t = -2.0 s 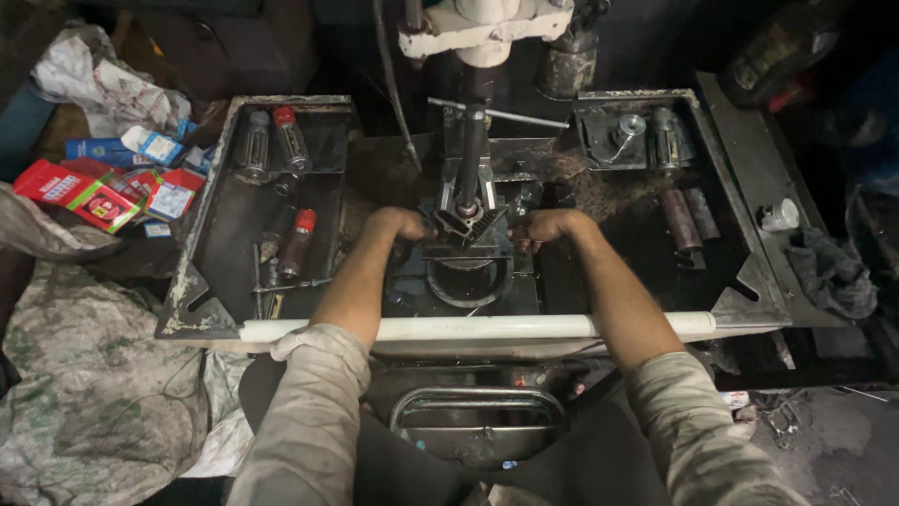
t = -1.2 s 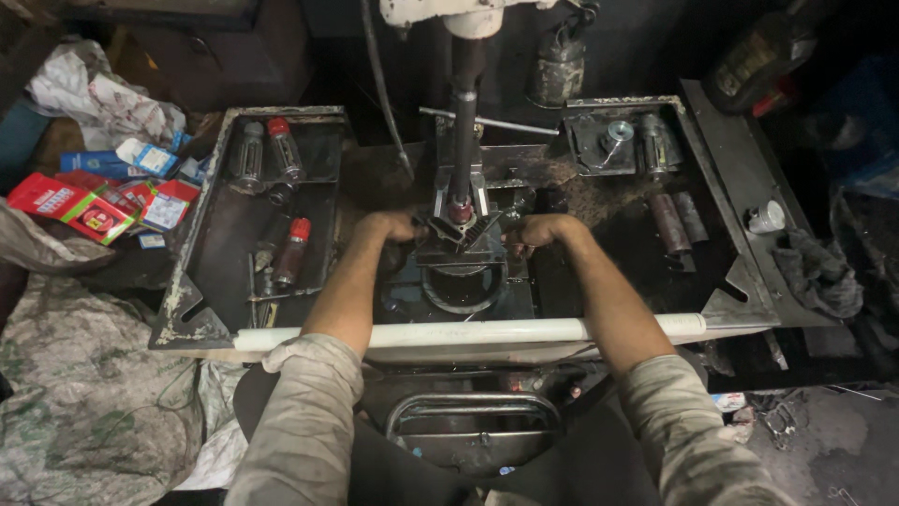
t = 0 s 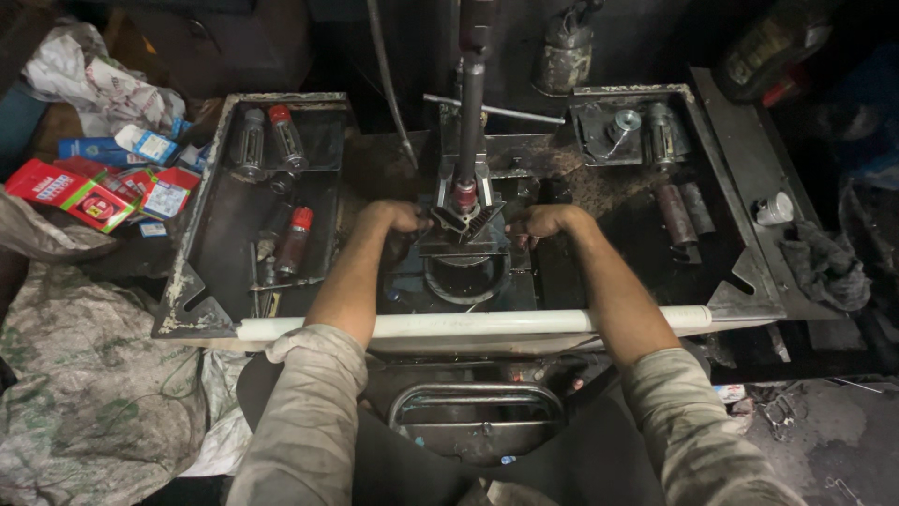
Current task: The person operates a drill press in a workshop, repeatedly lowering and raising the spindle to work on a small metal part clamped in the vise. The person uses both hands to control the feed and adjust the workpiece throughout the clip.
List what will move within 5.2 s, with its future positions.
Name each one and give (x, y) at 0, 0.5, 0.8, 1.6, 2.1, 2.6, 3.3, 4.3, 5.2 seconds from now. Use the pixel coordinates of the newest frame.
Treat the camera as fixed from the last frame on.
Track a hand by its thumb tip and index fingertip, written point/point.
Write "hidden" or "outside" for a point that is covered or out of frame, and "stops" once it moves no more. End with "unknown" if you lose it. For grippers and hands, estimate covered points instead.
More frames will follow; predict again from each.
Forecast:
right hand: (493, 232)/(502, 241) (496, 230)/(498, 228) (495, 231)/(497, 233) (497, 233)/(499, 232) (495, 227)/(488, 222) (495, 157)/(482, 154) (506, 118)/(466, 150) (497, 142)/(475, 139) (504, 141)/(479, 134)

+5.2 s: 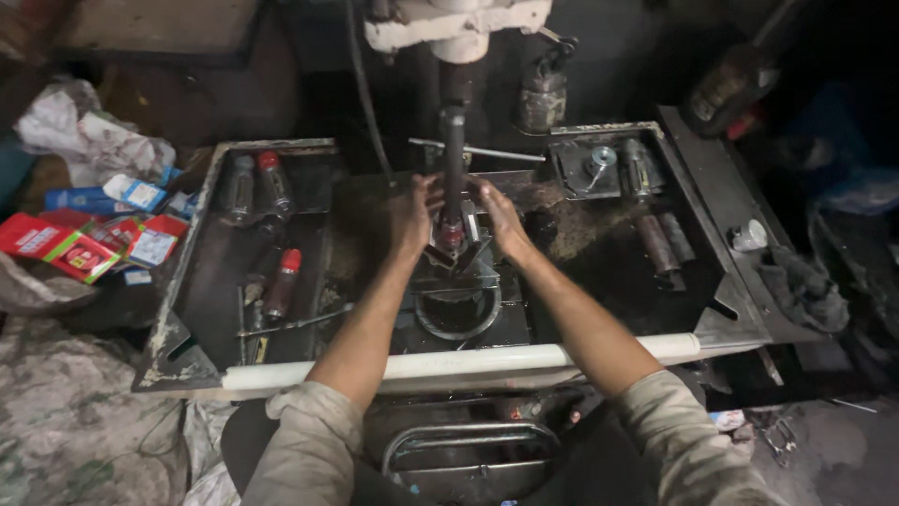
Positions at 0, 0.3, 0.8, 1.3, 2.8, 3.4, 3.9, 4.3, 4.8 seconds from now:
left hand: (417, 169)/(445, 168) (409, 169)/(440, 171) (422, 171)/(449, 169) (411, 169)/(437, 155) (408, 173)/(428, 149) (421, 172)/(434, 160) (414, 173)/(430, 152) (416, 175)/(428, 149) (425, 182)/(440, 170)
right hand: (486, 180)/(463, 173) (482, 185)/(462, 176) (482, 184)/(461, 179) (484, 185)/(461, 177) (486, 192)/(463, 175) (482, 194)/(462, 182) (484, 193)/(462, 178) (481, 194)/(461, 181) (472, 196)/(459, 191)

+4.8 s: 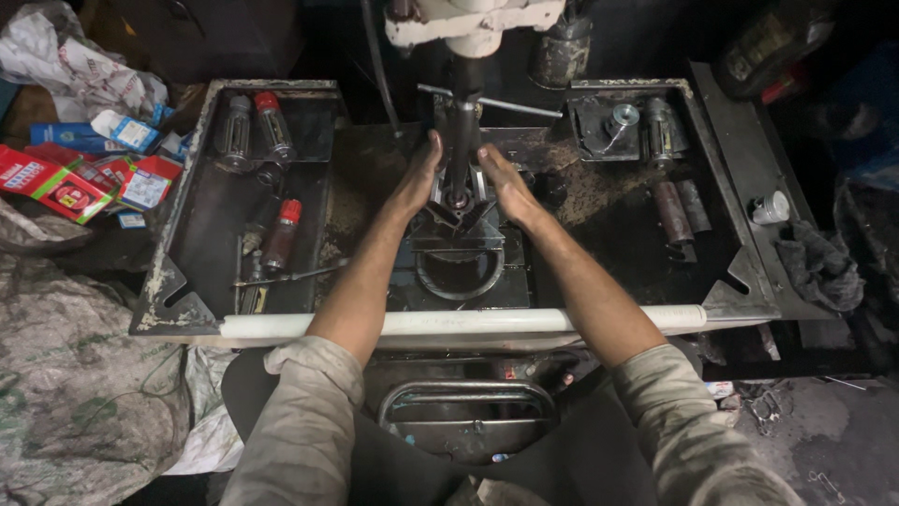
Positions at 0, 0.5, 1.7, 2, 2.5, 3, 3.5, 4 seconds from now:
left hand: (435, 130)/(451, 120) (424, 126)/(443, 93) (432, 120)/(458, 119) (426, 127)/(443, 89) (431, 128)/(451, 109) (427, 128)/(447, 108) (466, 143)/(463, 124) (469, 163)/(459, 151)

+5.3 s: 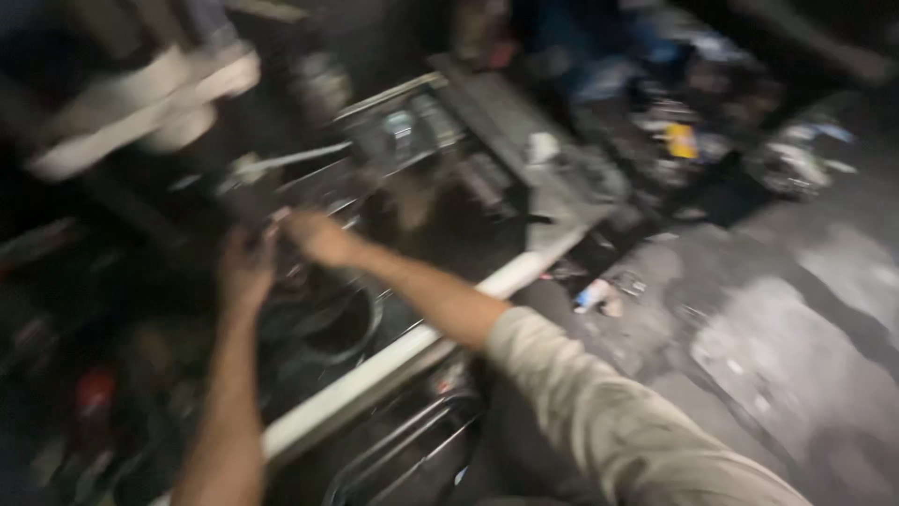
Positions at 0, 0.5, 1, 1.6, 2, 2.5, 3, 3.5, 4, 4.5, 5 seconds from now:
left hand: (274, 225)/(263, 221) (330, 200)/(311, 204) (286, 212)/(271, 223) (274, 211)/(264, 200) (258, 192)/(237, 181) (275, 227)/(257, 201) (242, 249)/(236, 232) (276, 291)/(270, 276) (276, 289)/(268, 282) stops

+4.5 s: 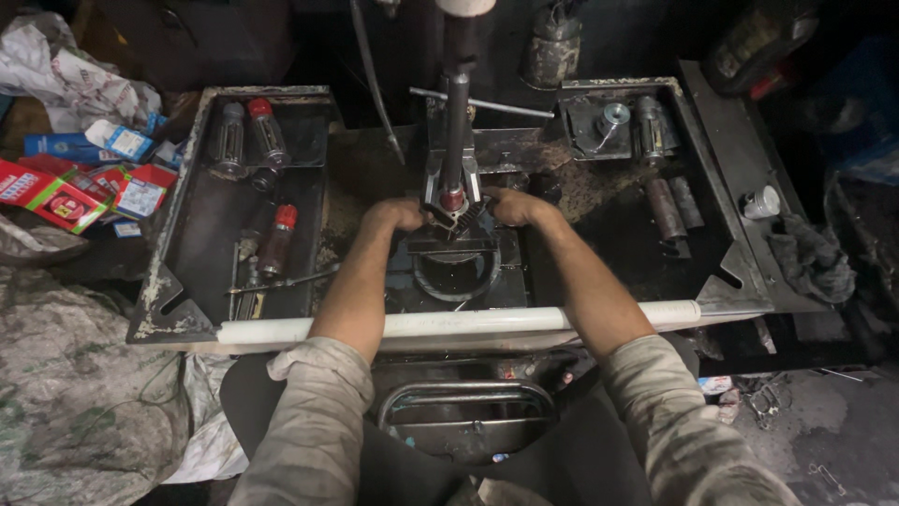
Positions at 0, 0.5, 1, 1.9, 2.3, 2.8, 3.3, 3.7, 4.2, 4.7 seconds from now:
left hand: (441, 216)/(434, 212) (439, 220)/(434, 212) (442, 219)/(434, 211) (453, 149)/(457, 137) (469, 156)/(463, 135) (474, 125)/(456, 102) (476, 137)/(455, 110) (479, 148)/(473, 128) (476, 128)/(464, 103) (481, 140)/(469, 119)
right hand: (488, 210)/(474, 186) (484, 208)/(472, 189) (489, 213)/(470, 185) (479, 152)/(471, 138) (480, 145)/(464, 140) (481, 141)/(472, 137) (477, 146)/(472, 140) (478, 143)/(477, 144) (478, 146)/(471, 158) (476, 148)/(473, 150)

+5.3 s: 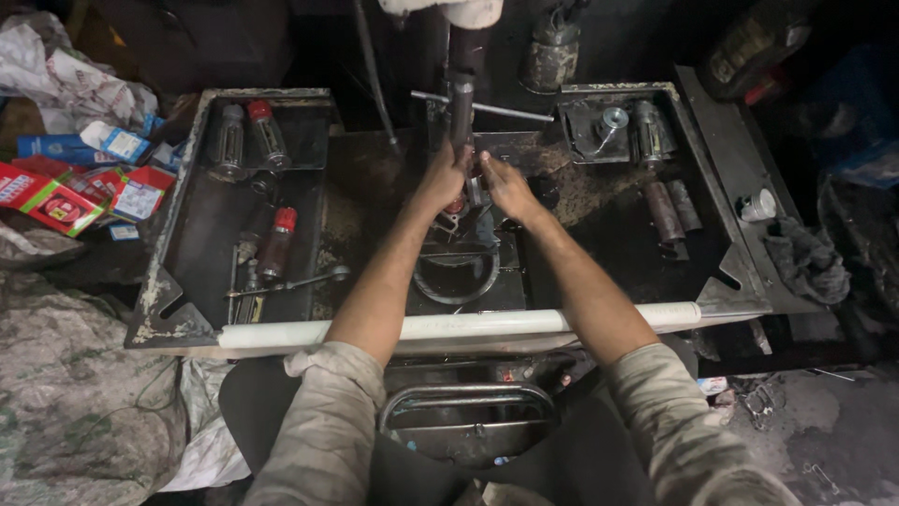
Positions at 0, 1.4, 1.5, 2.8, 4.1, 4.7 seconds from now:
left hand: (474, 136)/(465, 119) (475, 135)/(459, 119) (478, 122)/(458, 99) (477, 134)/(461, 109) (473, 143)/(462, 122) (476, 153)/(456, 114)
right hand: (481, 153)/(477, 156) (477, 154)/(468, 163) stops

